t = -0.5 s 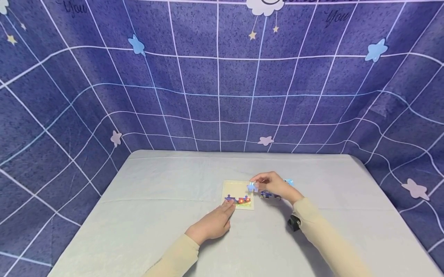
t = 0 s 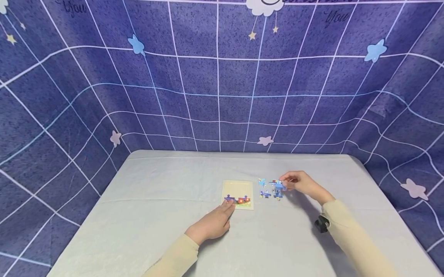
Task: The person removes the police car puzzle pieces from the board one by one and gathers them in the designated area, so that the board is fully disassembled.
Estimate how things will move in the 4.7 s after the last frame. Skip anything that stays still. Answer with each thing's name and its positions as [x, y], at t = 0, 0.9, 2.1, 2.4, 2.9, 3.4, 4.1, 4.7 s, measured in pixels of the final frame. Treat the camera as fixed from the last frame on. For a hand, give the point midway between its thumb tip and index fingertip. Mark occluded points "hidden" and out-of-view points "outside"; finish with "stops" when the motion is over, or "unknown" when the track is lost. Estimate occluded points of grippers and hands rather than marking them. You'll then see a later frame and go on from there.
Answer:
light blue puzzle piece: [280, 185] [289, 194] stops
purple and yellow corner puzzle piece: [230, 200] [230, 200] [230, 200] [230, 200] [229, 200] [229, 199] [255, 191] [265, 206]
right hand: [278, 183] [286, 193] [237, 186] [231, 191] [226, 197] [225, 196] [251, 186] [262, 202]

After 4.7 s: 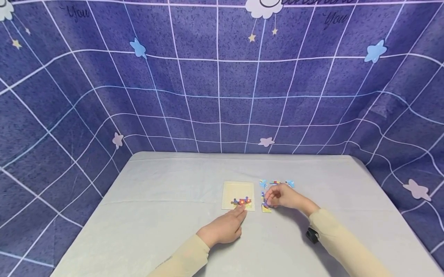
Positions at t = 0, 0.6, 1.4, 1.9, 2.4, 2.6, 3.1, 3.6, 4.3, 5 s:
purple, red and yellow edge puzzle piece: [239, 203] [239, 203] [239, 203] [238, 202] [238, 203] [238, 201] [264, 199] [283, 207] stops
right hand: [263, 203] [261, 196] [236, 198] [233, 199] [233, 199] [235, 197] [261, 194] [280, 205] [276, 202] [245, 197]

